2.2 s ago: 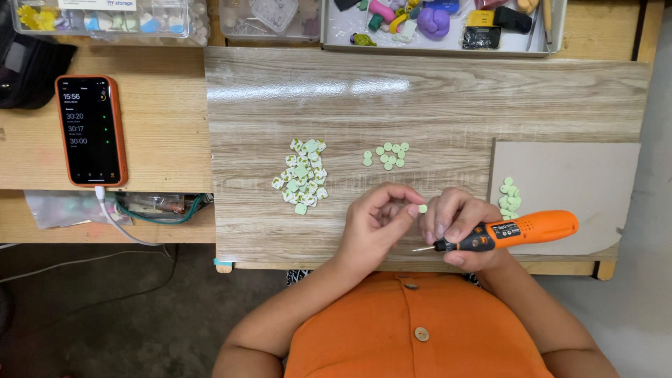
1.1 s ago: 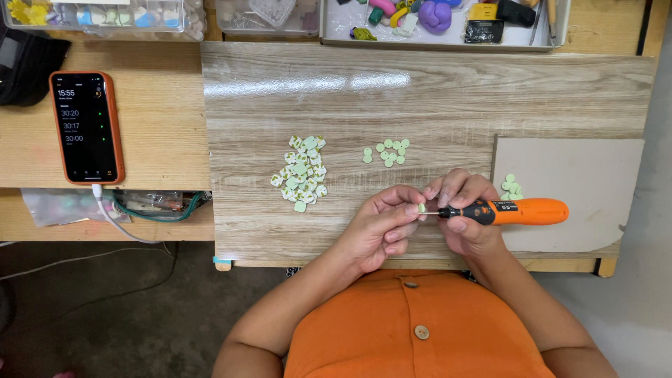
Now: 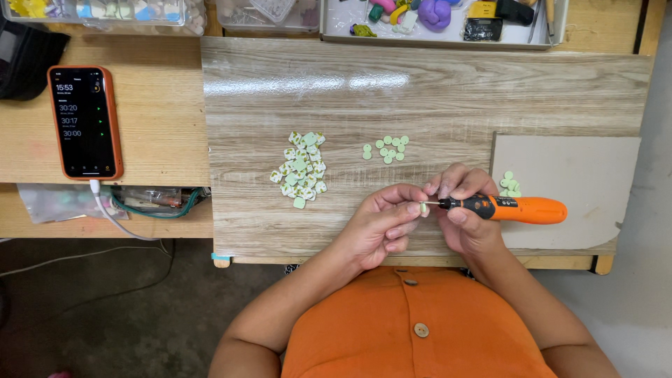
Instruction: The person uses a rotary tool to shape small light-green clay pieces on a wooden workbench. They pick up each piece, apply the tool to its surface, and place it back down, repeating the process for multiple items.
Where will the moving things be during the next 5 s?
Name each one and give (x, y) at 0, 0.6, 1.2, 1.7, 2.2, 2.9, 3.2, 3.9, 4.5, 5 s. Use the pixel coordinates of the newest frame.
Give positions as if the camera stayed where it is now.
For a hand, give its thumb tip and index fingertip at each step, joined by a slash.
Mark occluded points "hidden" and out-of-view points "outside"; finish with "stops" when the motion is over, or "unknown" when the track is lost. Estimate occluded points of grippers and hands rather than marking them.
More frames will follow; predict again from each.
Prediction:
small light-green clay disc: (424, 209) (423, 199) (420, 199) (421, 204) (420, 205) (419, 196) stops
left hand: (417, 208)/(422, 197) (417, 203)/(418, 192) (412, 200)/(418, 188) (411, 205)/(418, 194) (413, 204)/(420, 193) (412, 199)/(419, 186) (409, 200)/(416, 188) (411, 203)/(418, 192) (412, 197)/(418, 184) (414, 197)/(421, 186)
right hand: (451, 213)/(461, 197) (457, 239)/(465, 215) (446, 225)/(456, 207) (447, 220)/(456, 202) (450, 211)/(457, 194) (444, 237)/(452, 215) (441, 223)/(453, 205) (445, 217)/(456, 199) (456, 220)/(466, 201) (451, 238)/(459, 215)

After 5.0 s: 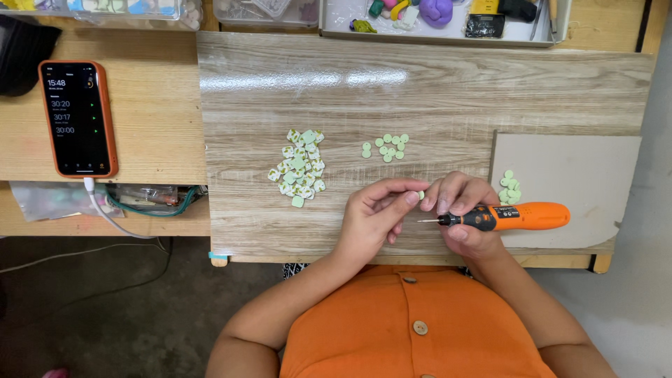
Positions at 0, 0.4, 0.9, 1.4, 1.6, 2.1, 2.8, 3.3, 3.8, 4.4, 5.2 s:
orange and black rotary tool: (506, 216) (505, 212) (502, 213) (502, 208) (507, 206) (505, 216) (505, 244) (489, 254) (491, 252) (512, 213) (504, 209)
right hand: (452, 237)/(459, 214) (449, 229)/(459, 208) (443, 223)/(456, 206) (447, 214)/(457, 196) (455, 209)/(463, 190) (445, 228)/(458, 207) (445, 211)/(472, 207) (432, 220)/(457, 218) (430, 220)/(456, 218) (455, 224)/(470, 202) (444, 219)/(458, 199)

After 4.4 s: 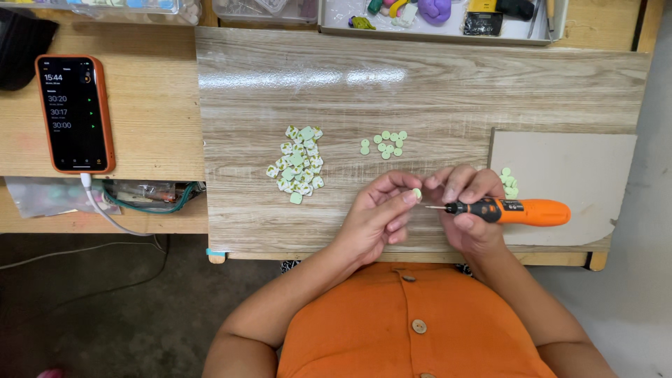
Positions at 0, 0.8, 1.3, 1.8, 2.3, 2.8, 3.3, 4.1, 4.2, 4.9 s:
orange and black rotary tool: (510, 210) (503, 206) (503, 203) (503, 205) (578, 216) (610, 239) (608, 234) (476, 174) (476, 173) (483, 176)
small light-green clay disc: (417, 194) (418, 199) (418, 204) (419, 204) (474, 199) hidden hidden hidden hidden hidden
small light-green clay disc: (364, 150) (364, 150) (364, 150) (364, 150) (364, 150) (364, 150) (364, 150) (364, 150) (364, 154) (385, 167)
left hand: (413, 196)/(417, 184) (410, 201)/(414, 193) (411, 201)/(417, 190) (412, 200)/(414, 191) (467, 193)/(464, 180) (516, 200)/(521, 188) (507, 197)/(513, 186) (362, 165)/(360, 155) (366, 166)/(361, 152) (380, 171)/(382, 161)
right hand: (454, 221)/(469, 200) (443, 216)/(457, 196) (447, 210)/(460, 192) (446, 211)/(459, 193) (523, 198)/(536, 188) (556, 204)/(571, 203) (550, 203)/(565, 200) (416, 164)/(432, 156) (416, 163)/(432, 155) (428, 181)/(440, 162)

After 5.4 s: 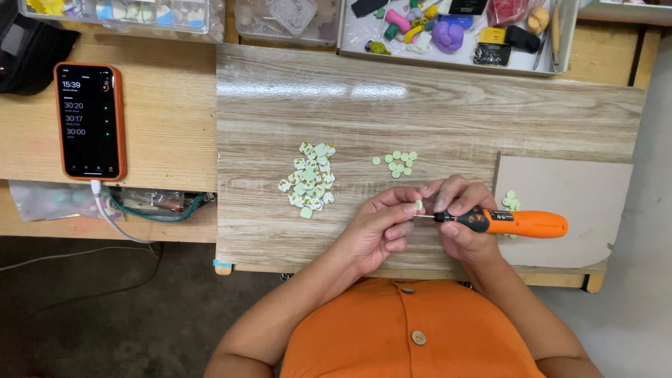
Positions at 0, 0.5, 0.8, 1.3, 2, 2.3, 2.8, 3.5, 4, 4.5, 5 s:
orange and black rotary tool: (501, 222) (503, 222) (503, 221) (508, 223) (506, 223) (505, 224) (507, 222) (506, 224) (507, 224) (509, 225) (518, 229)
left hand: (413, 209)/(417, 196) (413, 213)/(419, 201) (415, 215)/(422, 202) (413, 206)/(418, 193) (419, 209)/(425, 199) (420, 212)/(424, 202) (419, 212)/(425, 203) (419, 215)/(426, 205) (419, 215)/(426, 205) (420, 214)/(428, 204) (419, 209)/(426, 197)
right hand: (443, 227)/(460, 211) (446, 226)/(461, 210) (451, 224)/(463, 209) (453, 225)/(468, 208) (453, 228)/(464, 212) (451, 228)/(463, 214) (456, 224)/(466, 209) (453, 229)/(465, 213) (451, 229)/(465, 214) (453, 229)/(467, 214) (464, 233)/(476, 217)

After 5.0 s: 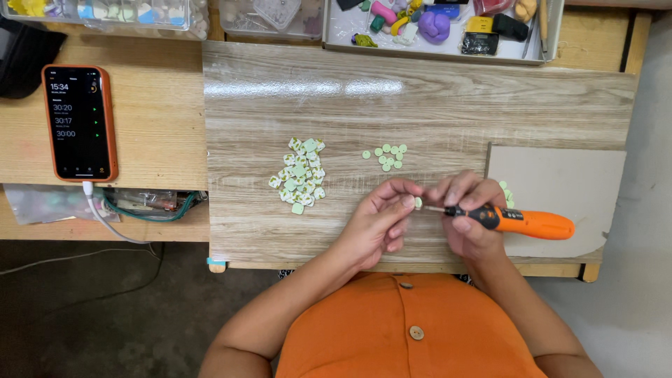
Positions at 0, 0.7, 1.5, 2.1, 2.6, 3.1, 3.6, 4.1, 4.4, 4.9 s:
orange and black rotary tool: (509, 219) (503, 236) (502, 221) (505, 221) (504, 227) (505, 226) (504, 226) stops
right hand: (455, 225)/(468, 208) (436, 242)/(452, 228) (444, 223)/(458, 209) (445, 225)/(460, 210) (441, 227)/(457, 213) (444, 221)/(458, 209) (444, 221)/(458, 209) (442, 222)/(457, 211) (442, 223)/(458, 212) (439, 227)/(454, 215)

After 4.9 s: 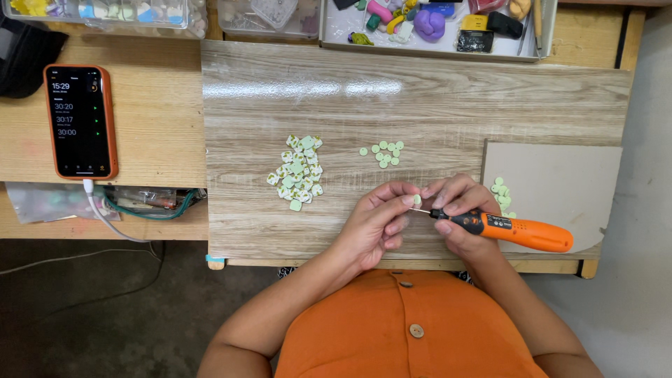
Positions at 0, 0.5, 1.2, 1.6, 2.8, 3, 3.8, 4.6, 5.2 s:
right hand: (436, 224)/(451, 211) (428, 238)/(444, 225) (440, 225)/(455, 211) (447, 219)/(460, 203) (448, 219)/(460, 203) (444, 221)/(458, 206) (437, 245)/(451, 228) (447, 223)/(459, 207) (447, 221)/(459, 205)

